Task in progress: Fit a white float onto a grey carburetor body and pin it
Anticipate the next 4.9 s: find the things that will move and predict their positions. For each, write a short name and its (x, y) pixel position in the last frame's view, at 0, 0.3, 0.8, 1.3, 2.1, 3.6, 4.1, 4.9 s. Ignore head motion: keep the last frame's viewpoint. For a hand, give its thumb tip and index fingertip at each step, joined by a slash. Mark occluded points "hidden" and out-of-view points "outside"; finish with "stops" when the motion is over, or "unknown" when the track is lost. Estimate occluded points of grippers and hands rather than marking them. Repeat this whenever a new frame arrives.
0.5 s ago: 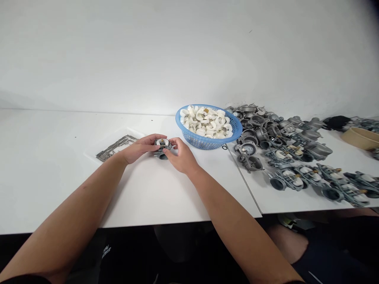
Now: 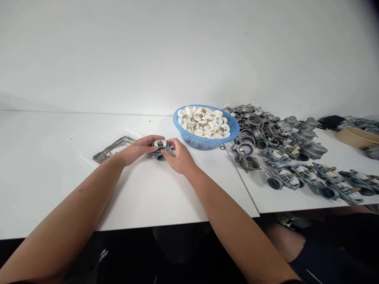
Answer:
grey carburetor body with white float: (160, 149) (160, 149) (161, 149) (162, 148) (161, 150) (162, 153) (168, 149) (169, 154)
left hand: (159, 146)/(165, 139) (159, 147)/(165, 139) (159, 147)/(165, 140) (160, 148)/(165, 142) (162, 154)/(167, 144) (163, 157)/(169, 145) (158, 152)/(169, 143) (169, 168)/(174, 146)
right hand: (162, 151)/(165, 144) (162, 151)/(167, 143) (162, 151)/(167, 142) (158, 157)/(161, 142) (155, 163)/(169, 136) (152, 165)/(164, 149) (157, 164)/(174, 143) (160, 162)/(175, 138)

